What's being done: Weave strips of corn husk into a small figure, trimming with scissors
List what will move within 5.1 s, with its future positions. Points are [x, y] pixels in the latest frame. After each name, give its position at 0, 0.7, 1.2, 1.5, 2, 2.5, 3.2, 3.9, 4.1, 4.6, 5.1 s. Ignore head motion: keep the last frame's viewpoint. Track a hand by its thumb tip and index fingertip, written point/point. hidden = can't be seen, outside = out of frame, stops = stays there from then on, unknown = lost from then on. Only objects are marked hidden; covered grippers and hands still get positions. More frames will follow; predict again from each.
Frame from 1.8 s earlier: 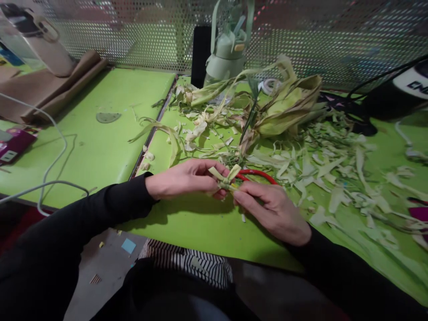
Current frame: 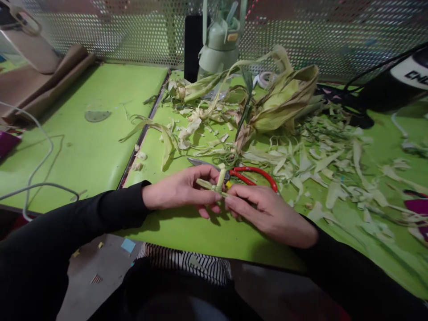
small woven corn husk figure: [218, 188] [218, 227] [230, 183] [227, 178] [226, 179] [224, 188] [222, 192] [219, 203] [226, 213] [201, 218] [205, 180]
left hand: [226, 203]/[220, 190] [227, 248]/[222, 226] [221, 191]/[227, 179] [224, 182]/[221, 171] [230, 191]/[234, 177] [228, 206]/[235, 179] [225, 205]/[226, 190] [227, 224]/[222, 207] [233, 230]/[228, 221] [206, 231]/[194, 227] [199, 178]/[212, 179]
right hand: [223, 199]/[232, 214] [240, 230]/[268, 255] [267, 166]/[260, 176] [235, 186]/[241, 192] [231, 191]/[241, 193] [227, 194]/[237, 212] [226, 196]/[235, 216] [232, 214]/[246, 235] [237, 219]/[257, 248] [210, 224]/[214, 250] [207, 192]/[210, 190]

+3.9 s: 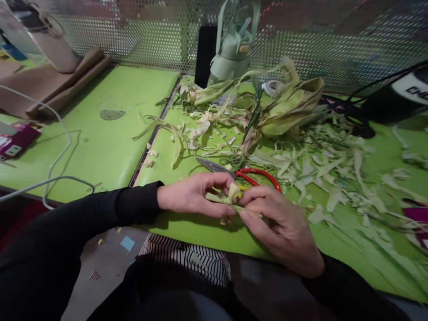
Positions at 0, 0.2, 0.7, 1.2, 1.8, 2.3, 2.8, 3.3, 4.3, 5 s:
small woven corn husk figure: [229, 200] [236, 208] [212, 212] [216, 178] [217, 182] [211, 188] [220, 183] [219, 174] [222, 182] [218, 182]
left hand: [237, 218]/[232, 203] [243, 223]/[238, 216] [217, 224]/[206, 220] [211, 176]/[222, 177] [220, 181]/[218, 180] [220, 200]/[214, 189] [217, 199]/[224, 186] [213, 177]/[220, 175] [211, 184]/[216, 185] [223, 190]/[222, 183]
right hand: [241, 210]/[253, 230] [247, 214]/[265, 241] [221, 218]/[225, 240] [217, 189]/[219, 188] [217, 190]/[231, 202] [218, 192]/[235, 212] [238, 184]/[239, 205] [212, 185]/[214, 200] [212, 196]/[214, 211] [223, 178]/[228, 185]

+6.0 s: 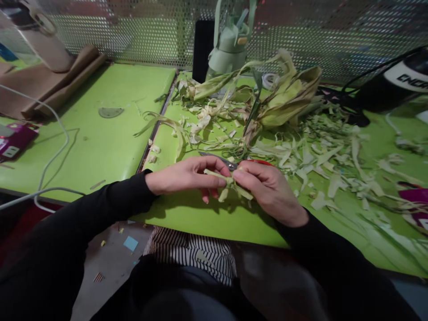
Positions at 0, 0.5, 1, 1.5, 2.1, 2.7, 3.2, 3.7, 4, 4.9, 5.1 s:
small woven corn husk figure: [229, 183] [225, 189] [231, 186] [232, 177] [225, 174] [224, 180] [222, 169] [224, 171] [225, 179] [224, 186] [224, 201]
left hand: [227, 184]/[228, 176] [233, 184]/[228, 189] [232, 187]/[230, 188] [230, 184]/[240, 170] [227, 181]/[234, 171] [231, 182]/[233, 179] [216, 173]/[230, 164] [228, 173]/[230, 166] [230, 182]/[231, 175] [235, 189]/[232, 186] [240, 200]/[231, 196]
right hand: [230, 170]/[251, 189] [228, 175]/[245, 194] [237, 169]/[250, 187] [242, 162]/[245, 181] [226, 181]/[229, 194] [226, 196]/[233, 213] [219, 180]/[226, 192] [225, 184]/[234, 201] [221, 195]/[224, 208] [228, 175]/[222, 157] [221, 184]/[217, 180]

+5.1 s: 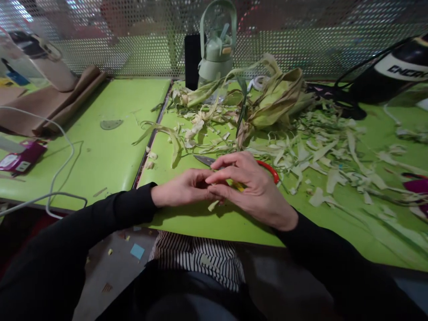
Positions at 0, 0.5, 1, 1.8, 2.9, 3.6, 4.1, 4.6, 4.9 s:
small woven corn husk figure: [216, 201] [213, 199] [210, 175] [211, 177] [220, 191] [215, 172] [217, 171] [213, 166] [213, 165]
left hand: [230, 198]/[223, 195] [218, 200]/[215, 200] [210, 175]/[213, 170] [211, 175]/[213, 172] [218, 186]/[210, 187] [213, 176]/[214, 167] [217, 171]/[214, 174] [212, 167]/[207, 162] [218, 170]/[211, 161]
right hand: [212, 185]/[209, 181] [199, 177]/[202, 182] [222, 139]/[222, 153] [222, 169]/[223, 183] [221, 170]/[231, 189] [219, 173]/[226, 187] [219, 168]/[226, 183] [215, 170]/[219, 168] [221, 164]/[222, 166]

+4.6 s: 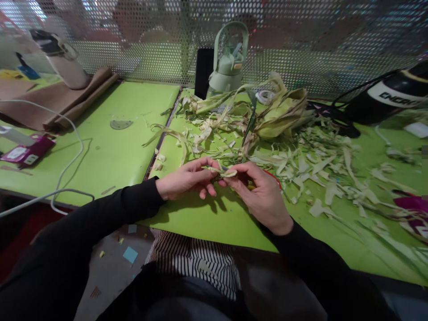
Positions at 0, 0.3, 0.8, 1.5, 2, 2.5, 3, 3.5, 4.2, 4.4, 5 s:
small woven corn husk figure: [222, 173] [222, 172] [227, 177] [234, 172] [226, 177] [234, 171] [238, 182] [247, 181] hidden hidden hidden
large bundle of corn husks: [279, 117] [279, 117] [279, 117] [279, 117] [279, 117] [279, 117] [279, 117] [279, 117] [279, 117] [279, 117] [273, 125]
left hand: [221, 173]/[216, 168] [229, 177]/[220, 168] [229, 184]/[226, 175] [215, 162]/[220, 158] [233, 179]/[229, 180] [248, 180]/[238, 176] [250, 185]/[243, 187] [245, 186]/[240, 187] [196, 171]/[205, 156] [216, 152]/[218, 146] [242, 139]/[236, 142]
right hand: [224, 177]/[227, 175] [230, 172]/[230, 173] [233, 172]/[233, 171] [241, 161]/[244, 167] [226, 170]/[232, 176] [238, 157]/[244, 164] [243, 174]/[246, 175] [260, 179]/[255, 171] [340, 133]/[332, 137] [367, 130]/[358, 129] [279, 134]/[280, 125]

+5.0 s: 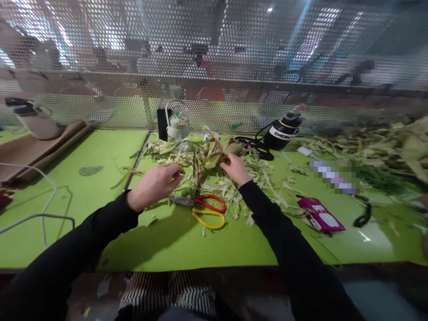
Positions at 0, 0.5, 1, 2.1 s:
large bundle of corn husks: [214, 158] [212, 161] [212, 161] [223, 164]
left hand: [183, 175]/[183, 176] [213, 154]/[212, 155] [212, 163]/[213, 164] [230, 190]/[226, 191]
right hand: [219, 163]/[219, 157] [214, 168]/[212, 148] [200, 161]/[198, 153] unknown

